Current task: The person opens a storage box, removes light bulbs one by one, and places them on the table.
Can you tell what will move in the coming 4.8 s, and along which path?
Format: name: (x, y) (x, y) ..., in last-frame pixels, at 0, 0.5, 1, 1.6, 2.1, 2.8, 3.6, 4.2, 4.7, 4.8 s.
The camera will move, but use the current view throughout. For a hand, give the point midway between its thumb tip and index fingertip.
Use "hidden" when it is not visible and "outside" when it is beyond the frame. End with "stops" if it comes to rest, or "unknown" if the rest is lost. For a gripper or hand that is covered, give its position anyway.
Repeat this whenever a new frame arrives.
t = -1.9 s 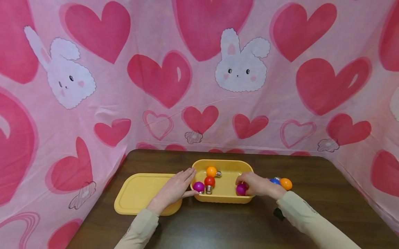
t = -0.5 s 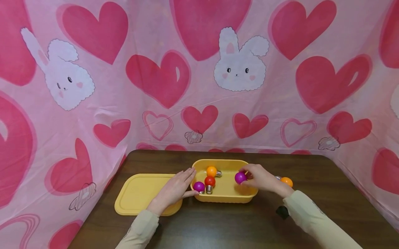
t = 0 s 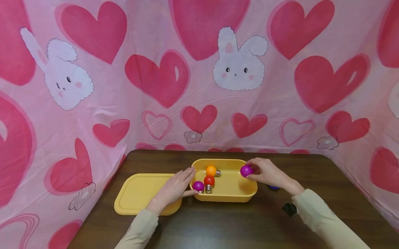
purple light bulb: (247, 172) (258, 168) (276, 170) (294, 175) (300, 180) (298, 182) stops
right hand: (247, 174) (259, 169) (277, 172) (297, 176) (303, 180) (301, 182) (301, 183) (301, 180) (292, 173) (288, 171)

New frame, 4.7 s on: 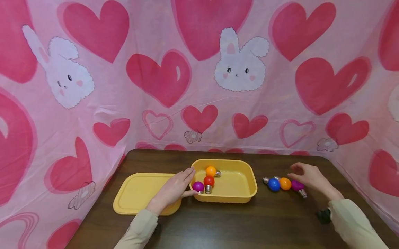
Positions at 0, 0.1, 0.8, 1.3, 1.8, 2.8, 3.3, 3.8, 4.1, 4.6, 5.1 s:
red light bulb: (209, 183) (209, 183) (209, 183) (209, 183) (209, 183) (209, 183) (209, 182) (210, 184) (211, 184) (213, 183) (221, 179)
right hand: (292, 175) (289, 173) (267, 170) (250, 171) (232, 177) (211, 180) (208, 180) (210, 185) (211, 186) (212, 186) (220, 181)

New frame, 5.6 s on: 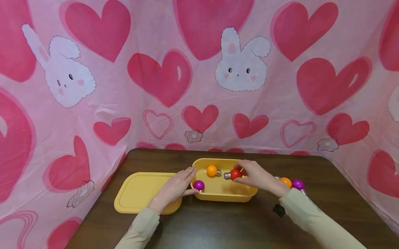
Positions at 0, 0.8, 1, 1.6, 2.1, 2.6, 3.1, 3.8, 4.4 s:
red light bulb: (235, 175) (259, 171) (264, 173) (274, 183) (279, 192) (281, 195) (281, 195) (284, 193) (284, 193)
right hand: (234, 178) (260, 175) (265, 176) (275, 186) (280, 195) (282, 198) (282, 198) (284, 190) (266, 174)

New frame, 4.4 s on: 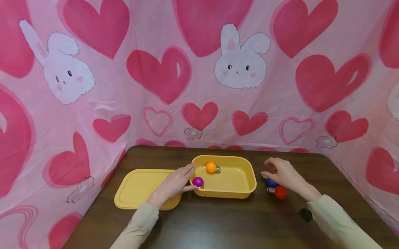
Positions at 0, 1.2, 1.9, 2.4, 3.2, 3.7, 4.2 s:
right hand: (265, 171) (223, 169) (210, 170) (210, 171) (212, 175) (211, 176) (218, 175)

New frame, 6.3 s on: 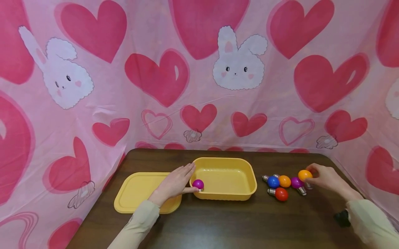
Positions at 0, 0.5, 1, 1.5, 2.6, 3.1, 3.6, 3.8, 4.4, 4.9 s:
orange light bulb: (305, 177) (312, 184) (310, 187) stops
right hand: (309, 177) (316, 184) (315, 187) (316, 187) (291, 173) (267, 172) (248, 174) (239, 177) (218, 182) (206, 184)

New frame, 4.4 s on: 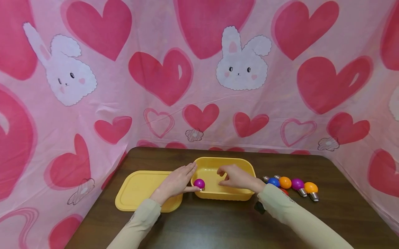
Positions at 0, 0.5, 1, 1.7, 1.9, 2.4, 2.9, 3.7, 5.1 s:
purple light bulb: (199, 184) (199, 184) (199, 184) (198, 183) (198, 183) (206, 180) (222, 173) (249, 169) (296, 193)
right hand: (219, 182) (208, 183) (202, 187) (198, 188) (198, 188) (205, 184) (221, 177) (249, 172) (298, 194)

